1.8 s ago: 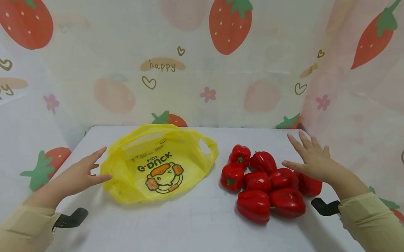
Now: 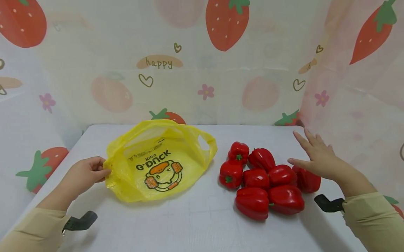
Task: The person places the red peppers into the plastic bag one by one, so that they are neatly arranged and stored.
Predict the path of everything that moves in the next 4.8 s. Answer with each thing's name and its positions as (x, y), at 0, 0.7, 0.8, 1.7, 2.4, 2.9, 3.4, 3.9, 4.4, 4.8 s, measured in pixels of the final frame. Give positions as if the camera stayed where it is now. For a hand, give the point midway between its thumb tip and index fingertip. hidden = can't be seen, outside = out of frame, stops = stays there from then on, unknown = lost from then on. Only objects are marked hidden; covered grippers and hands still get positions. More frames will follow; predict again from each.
red bell pepper: (307, 179) (307, 179) (307, 179) (307, 179) (307, 179) (307, 175) (305, 174) (306, 175) (306, 171) (305, 161)
right hand: (283, 145) (291, 151) (293, 152) (299, 165) (298, 171) (298, 172) (297, 171) (298, 173) (299, 171) (299, 160)

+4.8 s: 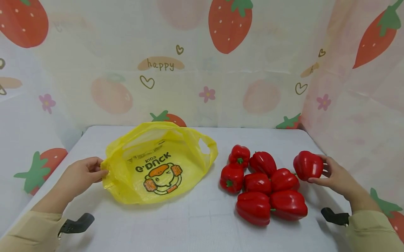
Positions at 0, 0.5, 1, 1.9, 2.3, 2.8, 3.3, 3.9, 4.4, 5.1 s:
red bell pepper: (308, 166) (297, 149) (266, 141) (217, 136) (194, 140) (170, 150) (157, 160) (150, 162) stops
right hand: (301, 165) (291, 150) (263, 141) (216, 136) (195, 140) (173, 149) (160, 158) (153, 158) stops

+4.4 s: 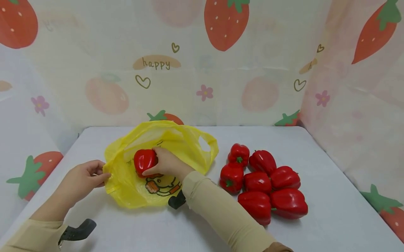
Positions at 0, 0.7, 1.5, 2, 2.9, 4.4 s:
right hand: (149, 158) (150, 158) (152, 151) (162, 149) (203, 138) (274, 146)

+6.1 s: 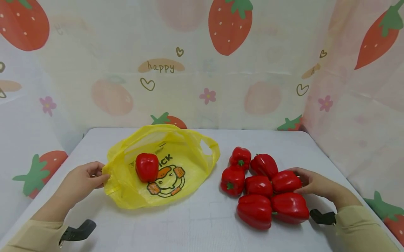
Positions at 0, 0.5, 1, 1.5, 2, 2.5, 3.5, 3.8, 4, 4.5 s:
red bell pepper: (287, 182) (287, 182) (289, 178) (292, 171) (286, 163) (267, 156) (219, 152) (203, 155) (194, 158) (177, 160)
right hand: (280, 178) (281, 179) (284, 175) (286, 169) (281, 160) (264, 154) (219, 149) (204, 153) (196, 154) (181, 156)

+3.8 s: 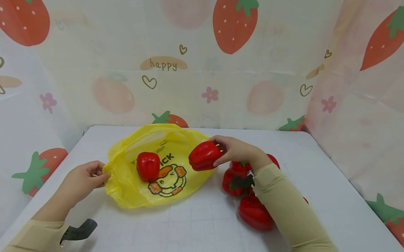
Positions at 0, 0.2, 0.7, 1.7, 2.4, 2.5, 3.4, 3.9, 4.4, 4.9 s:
red bell pepper: (205, 155) (197, 158) (179, 160) (166, 171) (162, 171) (160, 170) (149, 167) (144, 167) stops
right hand: (206, 153) (198, 154) (182, 156) (170, 166) (166, 165) (165, 164) (155, 162) (150, 162) (152, 161) (158, 158)

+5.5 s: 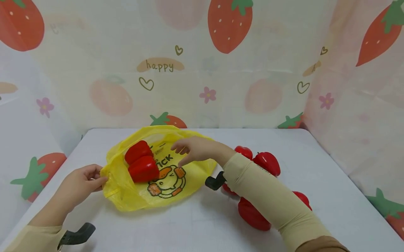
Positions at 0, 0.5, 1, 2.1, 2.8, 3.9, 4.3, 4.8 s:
red bell pepper: (302, 200) (302, 200) (302, 200) (302, 200) (302, 200) (294, 206) (292, 197) (289, 188)
right hand: (174, 156) (194, 151) (225, 148) (277, 175) (284, 188) (287, 196) (288, 189) (290, 178)

